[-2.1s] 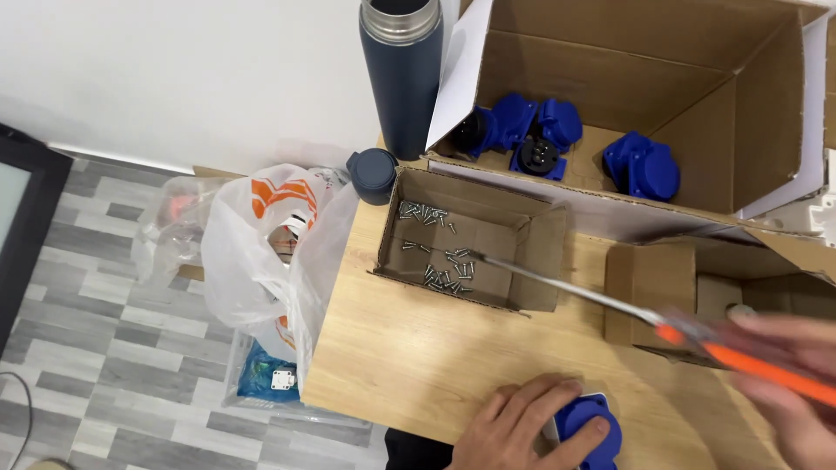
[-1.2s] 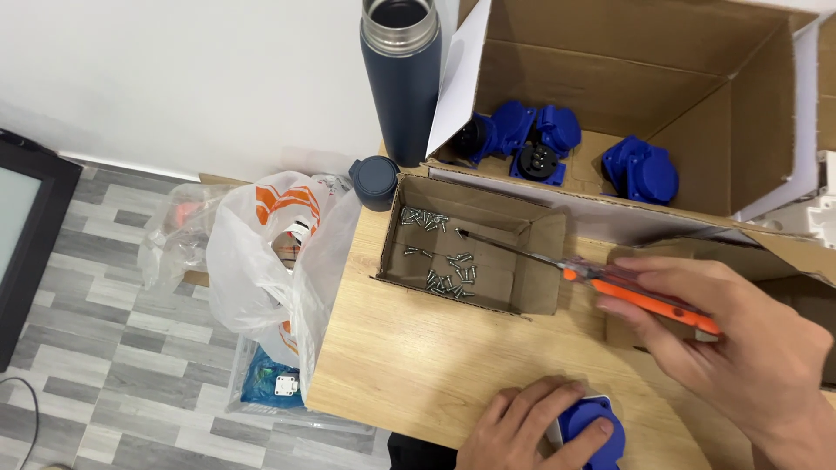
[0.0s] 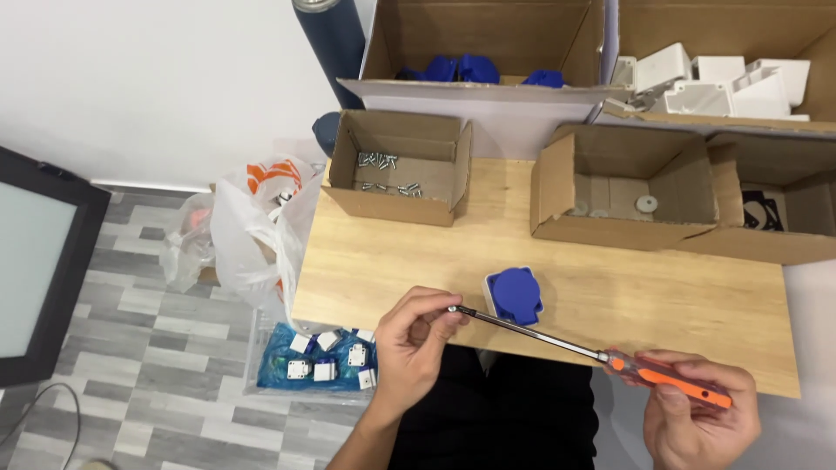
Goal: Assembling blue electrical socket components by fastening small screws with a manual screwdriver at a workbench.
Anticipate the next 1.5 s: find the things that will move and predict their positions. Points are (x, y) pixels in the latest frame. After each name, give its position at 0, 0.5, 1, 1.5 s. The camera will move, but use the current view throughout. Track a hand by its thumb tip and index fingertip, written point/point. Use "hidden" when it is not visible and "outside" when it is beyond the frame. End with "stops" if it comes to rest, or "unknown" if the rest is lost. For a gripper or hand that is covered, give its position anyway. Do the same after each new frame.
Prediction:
orange-handled screwdriver: (614, 362) (617, 380) (619, 413) (765, 469)
small silver screw: (452, 309) (458, 320) (463, 358) (530, 375)
left hand: (457, 313)/(460, 300) (459, 319)/(468, 308) (452, 344)/(472, 338) (511, 368)/(504, 320)
right hand: (669, 385)/(686, 371) (665, 408)/(696, 395) outside/(678, 433) outside/(817, 456)

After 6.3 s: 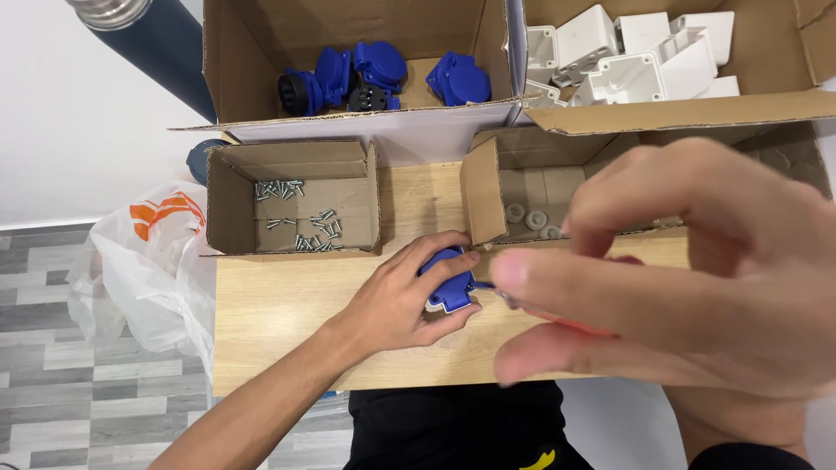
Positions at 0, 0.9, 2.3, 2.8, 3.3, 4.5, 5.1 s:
orange-handled screwdriver: (525, 302) (519, 291) hidden hidden (542, 292) (583, 323) (353, 217)
blue socket with white base: (448, 279) (450, 277) (452, 279) (454, 281) (455, 284) (458, 294) (457, 296)
left hand: (478, 307)/(474, 261) (482, 309)/(476, 261) (479, 311)/(475, 264) (477, 314)/(476, 268) (475, 318)/(471, 269) (460, 316)/(467, 268) (453, 312)/(454, 289)
right hand: (491, 348)/(507, 253) (521, 323)/(524, 253) unknown

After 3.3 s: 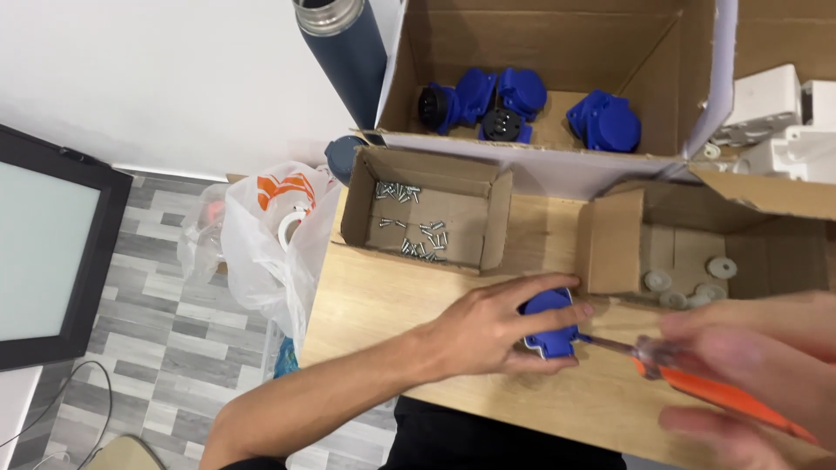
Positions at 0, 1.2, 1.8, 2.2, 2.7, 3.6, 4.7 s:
orange-handled screwdriver: (656, 359) (671, 398) (482, 237) (510, 230) (726, 349) outside outside
small silver screw: hidden (396, 221) (389, 222) (403, 222) (489, 266) (454, 374) (464, 384)
left hand: (575, 366)/(586, 316) (557, 359)/(580, 313) (552, 354)/(558, 330) (554, 361)/(566, 295) (554, 418)/(551, 367) (447, 402)/(445, 393) (456, 409)/(456, 404)
right hand: (728, 332)/(714, 355) (741, 295)/(714, 323) (519, 270)/(522, 275) (555, 258)/(571, 248) outside outside outside

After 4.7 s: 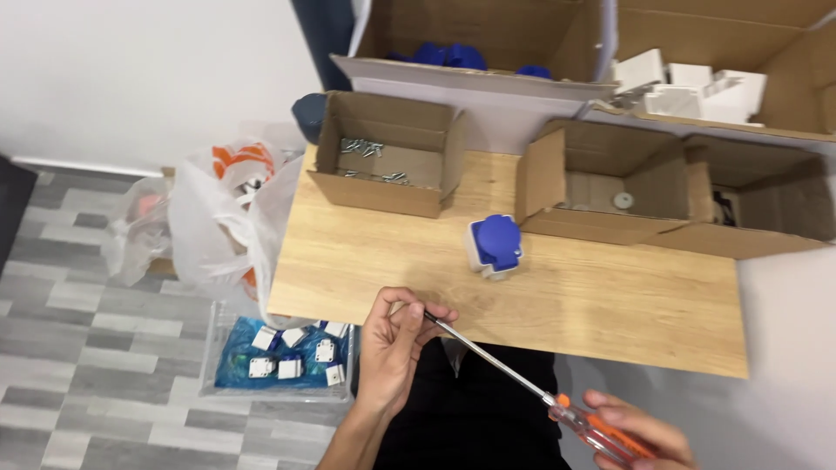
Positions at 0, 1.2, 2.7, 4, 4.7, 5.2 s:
orange-handled screwdriver: (559, 409) (697, 234) (630, 224) (626, 222) (623, 233) (627, 238)
blue socket with white base: (495, 244) (493, 265) stops
small silver screw: (516, 253) (499, 285) stops
small silver screw: (422, 311) (544, 253) hidden hidden hidden hidden
left hand: (418, 306)/(417, 307) (507, 293)/(534, 249) stops
right hand: (606, 461)/(624, 462) (772, 240)/outside (594, 213)/(671, 137) (592, 225)/(659, 150) (591, 245)/(647, 166) (654, 229)/(664, 142)

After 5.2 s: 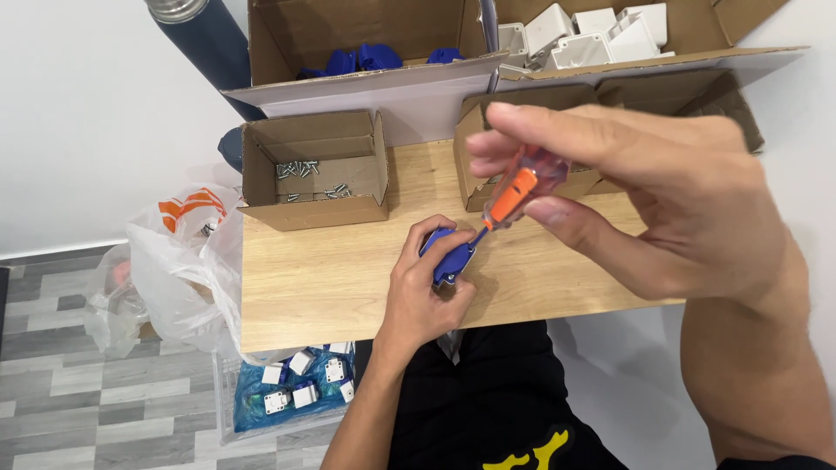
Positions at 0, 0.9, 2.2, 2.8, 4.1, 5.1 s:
orange-handled screwdriver: (500, 213) (504, 189) (513, 192) (509, 197) (500, 202) (565, 198)
right hand: (526, 197)/(502, 112) (478, 186)/(500, 108) (488, 192)/(501, 102) (502, 190)/(492, 115) (490, 201)/(495, 123) (579, 194)/(630, 128)

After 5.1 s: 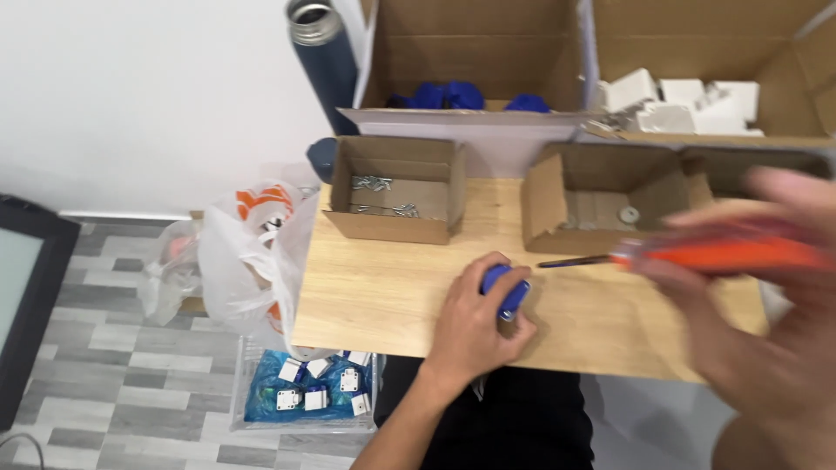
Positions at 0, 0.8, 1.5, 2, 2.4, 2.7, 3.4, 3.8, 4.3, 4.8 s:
orange-handled screwdriver: (640, 256) (479, 177) (460, 183) (605, 222) (582, 233) (577, 241) (594, 350) (579, 384) (609, 403) (494, 424)
small silver screw: (507, 313) (510, 306) (518, 301) (525, 291) (528, 297) stops
small silver screw: hidden hidden (374, 173) (461, 183) (430, 192) (417, 191) (420, 304) (416, 328) (453, 388) hidden
left hand: (519, 313)/(526, 270) (503, 314)/(504, 256) (512, 305)/(508, 253) (507, 295)/(488, 262) (440, 204)/(426, 177) (416, 194)/(416, 180) (417, 309)/(430, 296) (423, 335)/(434, 323) (453, 393)/(463, 383) outside/(481, 401)
right hand: (655, 254)/(720, 201) (501, 201)/(528, 203) (481, 205)/(509, 189) (648, 241)/(708, 237) (622, 251)/(680, 247) (616, 264)/(674, 258) (637, 376)/(691, 375) (619, 407)/(685, 420) (663, 425)/(734, 394) (505, 449)/(498, 413)

